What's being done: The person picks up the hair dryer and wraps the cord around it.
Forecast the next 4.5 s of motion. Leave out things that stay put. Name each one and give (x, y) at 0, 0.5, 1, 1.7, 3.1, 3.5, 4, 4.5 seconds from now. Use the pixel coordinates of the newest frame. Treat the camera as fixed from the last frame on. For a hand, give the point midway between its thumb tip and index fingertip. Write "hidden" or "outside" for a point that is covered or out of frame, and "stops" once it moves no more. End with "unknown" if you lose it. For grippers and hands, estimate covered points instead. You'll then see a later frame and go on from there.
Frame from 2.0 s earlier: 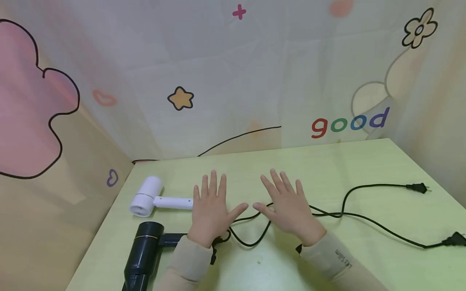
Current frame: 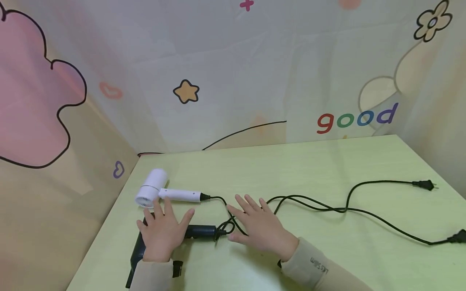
black hair dryer with cord: (157, 234) (157, 234) (160, 232) (163, 224) (191, 178) (188, 161) (185, 158) (168, 149)
left hand: (184, 200) (167, 211) (163, 222) (163, 212) (191, 171) (186, 156) (182, 154) (168, 148)
right hand: (231, 216) (229, 222) (232, 231) (244, 224) (239, 201) (245, 207) (243, 208) (244, 222)

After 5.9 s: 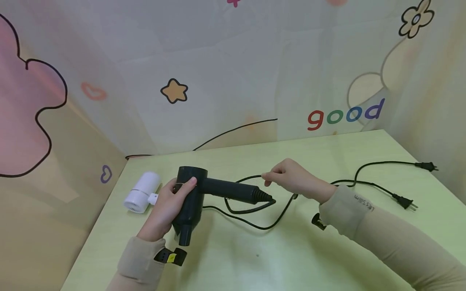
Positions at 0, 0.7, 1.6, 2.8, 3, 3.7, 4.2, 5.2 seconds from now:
black hair dryer with cord: (197, 187) (195, 186) (192, 175) (193, 165) (193, 165) (193, 168) (196, 174) (203, 188)
left hand: (199, 177) (196, 175) (191, 165) (192, 158) (191, 158) (192, 161) (196, 167) (205, 178)
right hand: (266, 180) (271, 161) (261, 196) (260, 228) (258, 224) (266, 208) (270, 192) (281, 160)

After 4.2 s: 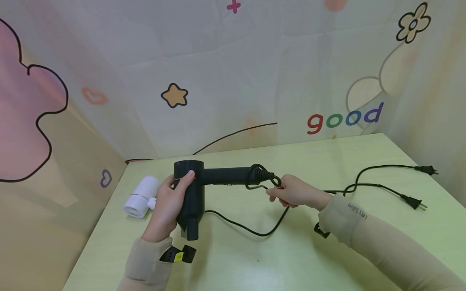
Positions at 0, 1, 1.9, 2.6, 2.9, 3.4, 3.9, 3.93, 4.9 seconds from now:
black hair dryer with cord: (196, 178) (203, 192) (206, 189) (210, 178) (207, 173) (205, 169) (208, 170) (208, 170) (211, 175)
left hand: (196, 171) (205, 182) (207, 177) (208, 169) (205, 165) (203, 162) (205, 163) (206, 164) (209, 167)
right hand: (270, 195) (281, 164) (281, 145) (272, 168) (271, 182) (268, 196) (264, 189) (264, 188) (279, 174)

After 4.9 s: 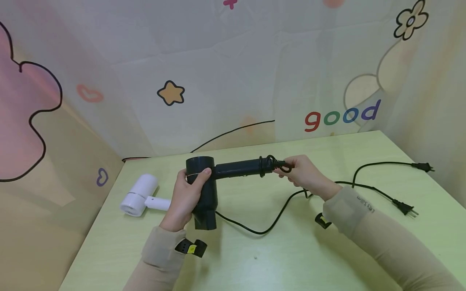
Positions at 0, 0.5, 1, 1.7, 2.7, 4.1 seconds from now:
black hair dryer with cord: (208, 174) (211, 179) (216, 184) (216, 180) (199, 168) (199, 167)
left hand: (207, 166) (210, 170) (216, 172) (215, 169) (197, 160) (195, 159)
right hand: (276, 172) (277, 168) (277, 167) (274, 165) (275, 183) (264, 181)

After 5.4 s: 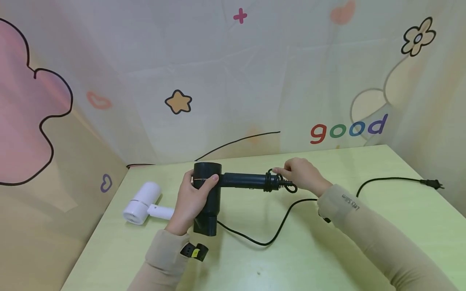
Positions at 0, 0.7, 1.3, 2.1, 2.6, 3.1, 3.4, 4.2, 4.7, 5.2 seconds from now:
black hair dryer with cord: (214, 181) (215, 187) (215, 184) (213, 174) (209, 168) (205, 161) (205, 161) (214, 174) (214, 181) (221, 188)
left hand: (213, 170) (215, 174) (213, 172) (210, 163) (206, 158) (201, 152) (200, 152) (212, 166) (214, 171) (220, 174)
right hand: (281, 174) (279, 158) (278, 159) (272, 178) (267, 182) (263, 179) (262, 179) (275, 172) (278, 165) (277, 162)

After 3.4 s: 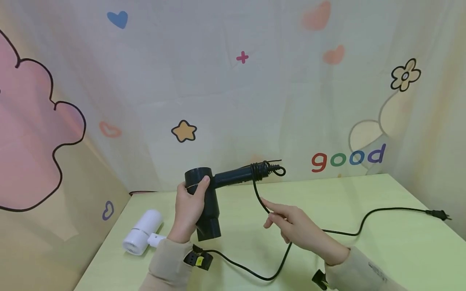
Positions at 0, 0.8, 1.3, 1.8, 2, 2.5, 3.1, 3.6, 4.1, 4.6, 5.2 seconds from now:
black hair dryer with cord: (208, 185) (216, 198) (217, 206) (223, 213) (223, 213) (223, 211) (220, 206) (215, 203) (211, 200) (206, 198) (205, 197)
left hand: (204, 176) (215, 190) (216, 195) (222, 198) (223, 199) (222, 199) (217, 195) (212, 192) (207, 190) (202, 189) (201, 189)
right hand: (265, 204) (277, 197) (280, 189) (279, 187) (277, 185) (273, 187) (276, 192) (274, 204) (271, 218) (269, 224) (268, 230)

